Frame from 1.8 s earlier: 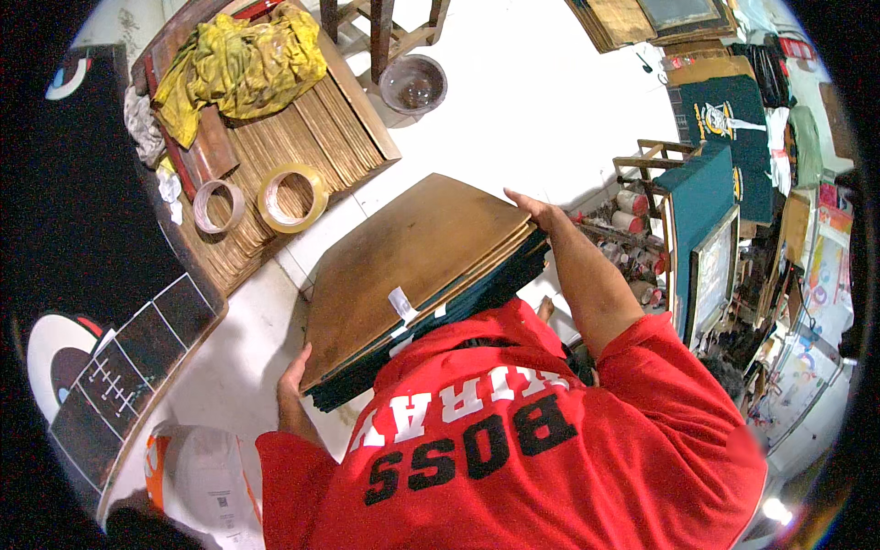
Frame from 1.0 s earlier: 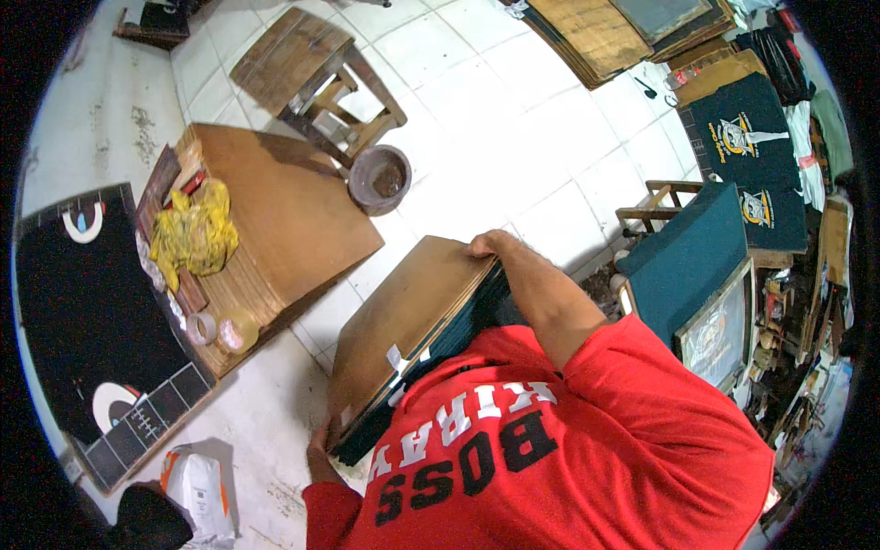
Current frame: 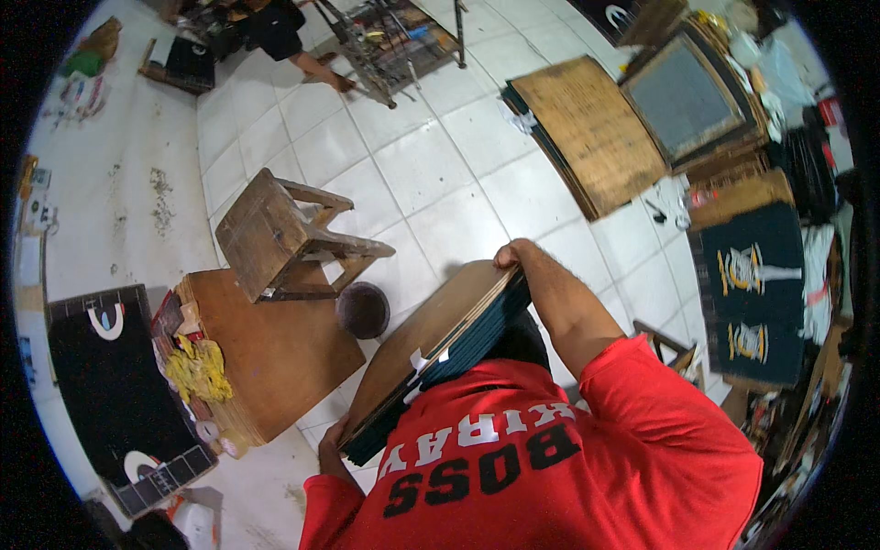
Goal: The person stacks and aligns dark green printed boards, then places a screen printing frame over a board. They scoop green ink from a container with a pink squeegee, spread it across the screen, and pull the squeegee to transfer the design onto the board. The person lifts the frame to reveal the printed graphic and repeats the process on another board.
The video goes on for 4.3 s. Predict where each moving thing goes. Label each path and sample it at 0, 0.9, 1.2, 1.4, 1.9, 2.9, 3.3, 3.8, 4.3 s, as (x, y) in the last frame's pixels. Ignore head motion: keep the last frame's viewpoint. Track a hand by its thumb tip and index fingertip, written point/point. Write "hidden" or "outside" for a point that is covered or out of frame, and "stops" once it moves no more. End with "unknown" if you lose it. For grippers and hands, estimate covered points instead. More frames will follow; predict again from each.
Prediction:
stack of wooden boards with dark green fabric: (433, 351) (525, 286) (535, 280) (556, 286) (606, 310) (686, 346) (707, 361) (715, 397) (708, 404)
left hand: (345, 413)/(357, 424) (547, 372)/(557, 374) (572, 339)/(579, 333) (590, 331)/(594, 323) (633, 312)/(634, 306) (701, 348)/(698, 337) (704, 388)/(701, 384) (697, 439)/(697, 433) (686, 449)/(687, 442)
right hand: (494, 268)/(493, 269) (484, 172)/(493, 165) (438, 185)/(448, 176) (438, 198)/(447, 184) (498, 280)/(491, 261) (605, 336)/(604, 316) (661, 301)/(656, 291) (684, 310)/(685, 298) (675, 314)/(670, 309)

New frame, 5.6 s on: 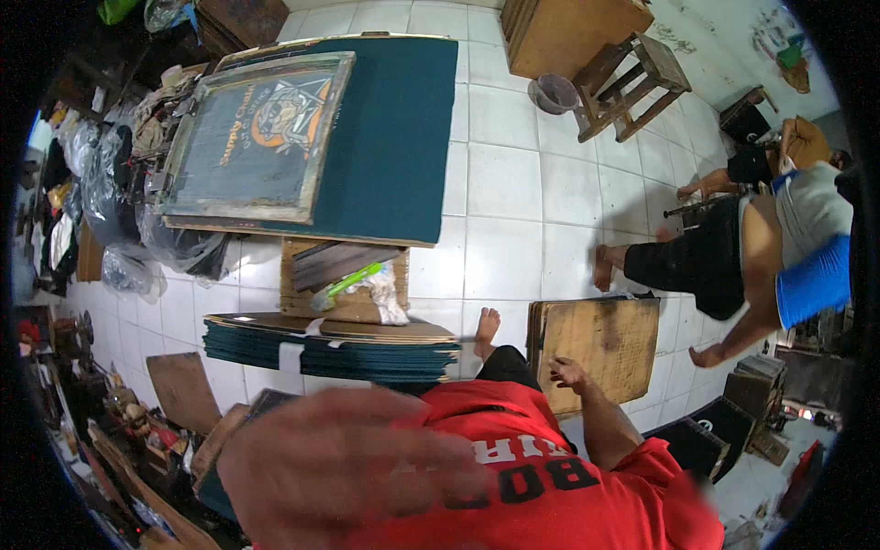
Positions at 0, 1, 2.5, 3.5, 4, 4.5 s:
screen printing frame: (259, 137) (265, 144) (269, 164) (278, 159) (270, 145) (261, 135)
left hand: (410, 505)/(416, 455) (332, 179)/(306, 180) (279, 105)/(280, 104) (271, 126)/(267, 121) (259, 148)/(247, 133) (270, 135)/(255, 115)
right hand: (547, 367)/(549, 363) (559, 139)/(556, 139) (297, 27)/(277, 26) (319, 9)/(319, 31) stops

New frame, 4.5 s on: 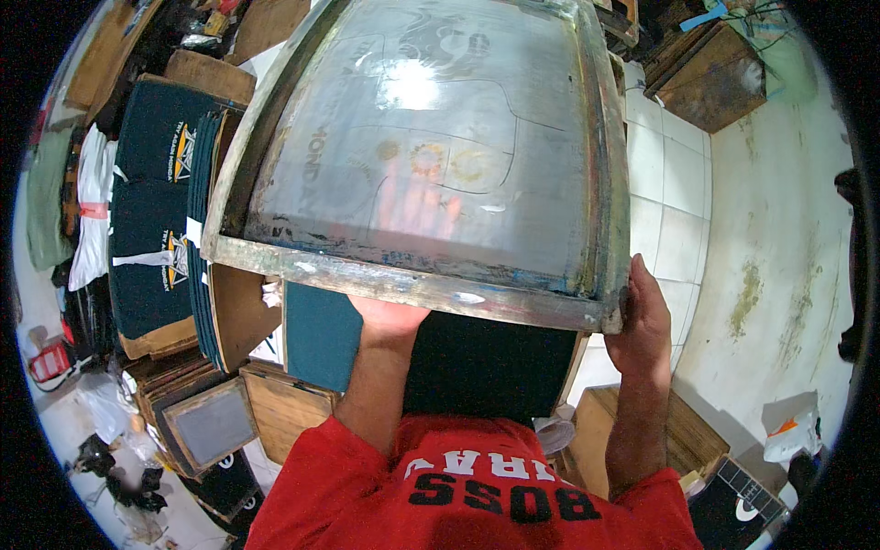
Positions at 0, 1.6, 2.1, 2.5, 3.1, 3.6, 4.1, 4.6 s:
screen printing frame: (419, 151) (426, 154) (424, 138) (427, 136) (425, 144) (425, 143) (426, 125) (426, 125)
left hand: (325, 227)/(395, 170) (364, 242)/(420, 209) (359, 236)/(417, 195) (360, 235)/(413, 194) (362, 241)/(414, 196) (379, 338)/(408, 332) (280, 404)/(288, 391) (201, 393)/(207, 383)
right hand: (643, 256)/(597, 247) (386, 194)/(396, 135) (458, 230)/(468, 184) (466, 233)/(477, 176) (459, 279)/(476, 222) (493, 287)/(489, 260) (392, 337)/(391, 323) (228, 363)/(233, 358)

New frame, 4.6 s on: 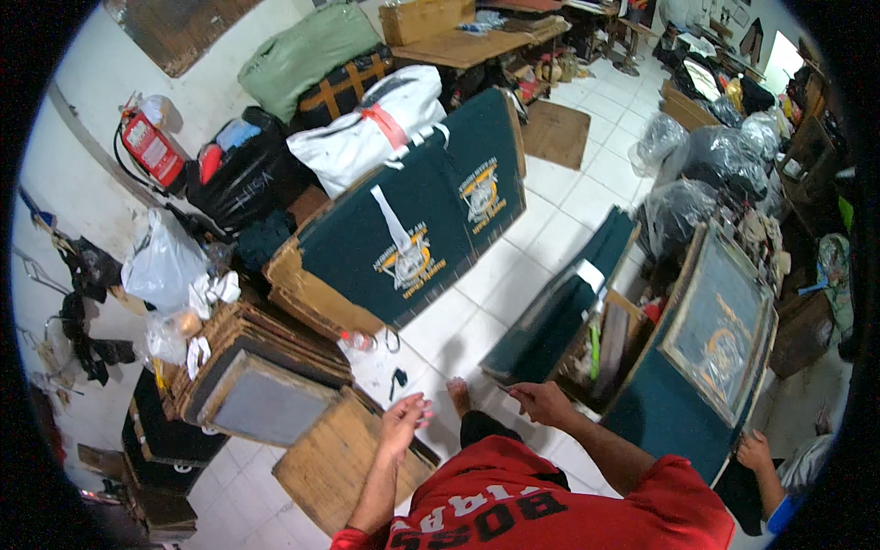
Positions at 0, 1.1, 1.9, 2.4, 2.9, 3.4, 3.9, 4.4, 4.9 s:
translucent plastic sheet: hidden hidden hidden (413, 9) outside (444, 39) (449, 57) (447, 36) (464, 21)
translucent plastic sheet: hidden hidden hidden hidden (421, 16) (421, 16) (420, 13) outside outside
left hand: (418, 401)/(421, 395) (467, 115)/(469, 120) (462, 14)/(449, 16) (422, 10)/(408, 6) outside (451, 47)/(444, 48) (467, 68)/(456, 74) (461, 45)/(452, 51) (484, 29)/(474, 37)
right hand: (513, 397)/(511, 395) (553, 197)/(562, 196) (610, 95)/(613, 94) (595, 89)/(594, 89) (530, 23)/(523, 25) outside (429, 3)/(429, 0) outside outside

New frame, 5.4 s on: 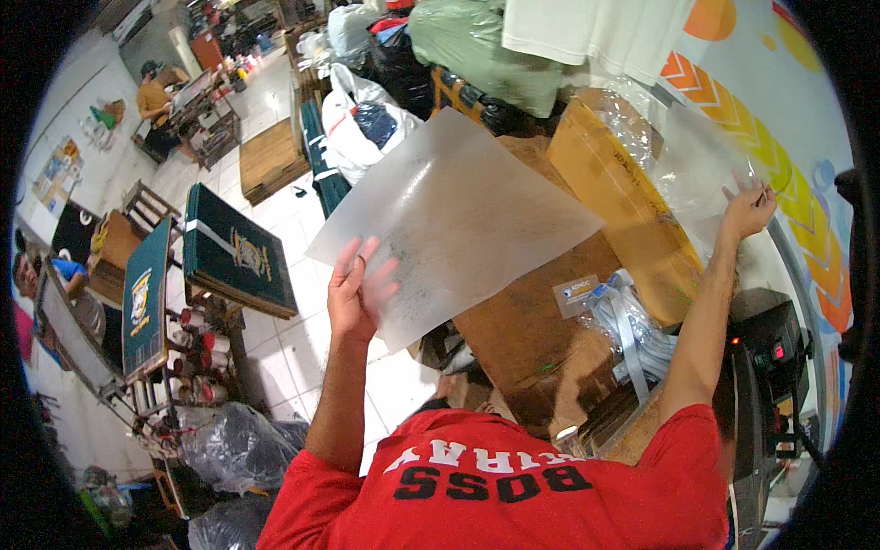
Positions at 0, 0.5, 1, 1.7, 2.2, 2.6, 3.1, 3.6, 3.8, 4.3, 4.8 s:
translucent plastic sheet: (447, 220) (388, 241) (484, 180) (626, 121) hidden hidden hidden hidden hidden hidden hidden
translucent plastic sheet: (708, 172) (613, 104) (654, 124) (709, 211) (360, 256) (240, 281) (158, 309) (160, 318) (152, 311) (145, 290) (145, 290)
left hand: (356, 258)/(358, 238) (317, 259)/(323, 246) (416, 174)/(423, 165) (614, 140)/(595, 132) (354, 254)/(349, 216) (205, 282)/(212, 283) (150, 322)/(152, 321) (148, 335)/(152, 341) (148, 328)/(148, 343) (175, 245)/(167, 251) (196, 176)/(191, 175)
right hand: (756, 184)/(762, 180) (737, 84)/(736, 78) (780, 171)/(782, 166) (778, 254)/(784, 252) (357, 207)/(343, 193) (242, 210)/(246, 206) (220, 232)/(221, 230) (247, 222)/(251, 219) (260, 217)/(264, 216) (293, 166)/(296, 168) (287, 150)/(291, 152)

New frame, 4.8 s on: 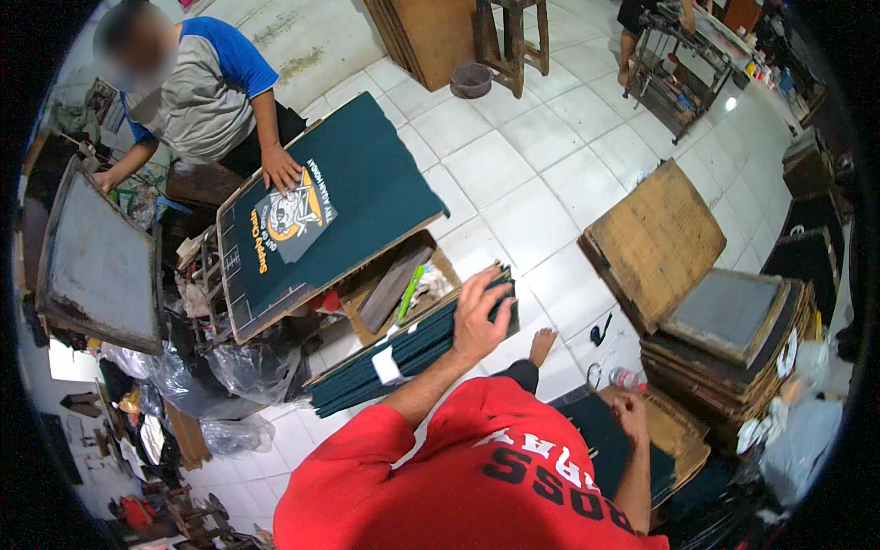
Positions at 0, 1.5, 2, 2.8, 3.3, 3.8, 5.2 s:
plastic jar of green ink: hidden hidden hidden (391, 234) (385, 238) (416, 184) (511, 218)
red jar lid: hidden hidden hidden (386, 240) (380, 260) (417, 206) (378, 267)
left hand: (508, 300)/(507, 284) (475, 72)/(470, 67) (449, 84)/(443, 87) (433, 218)/(431, 217) (386, 251)/(392, 279) (426, 194)/(413, 211) (500, 217)/(529, 234)
right hand: (617, 401)/(617, 400) (572, 118)/(572, 122) (529, 87)/(530, 92) (426, 131)/(421, 135) (437, 138)/(431, 142) (426, 175)/(404, 173) (383, 247)/(383, 249)

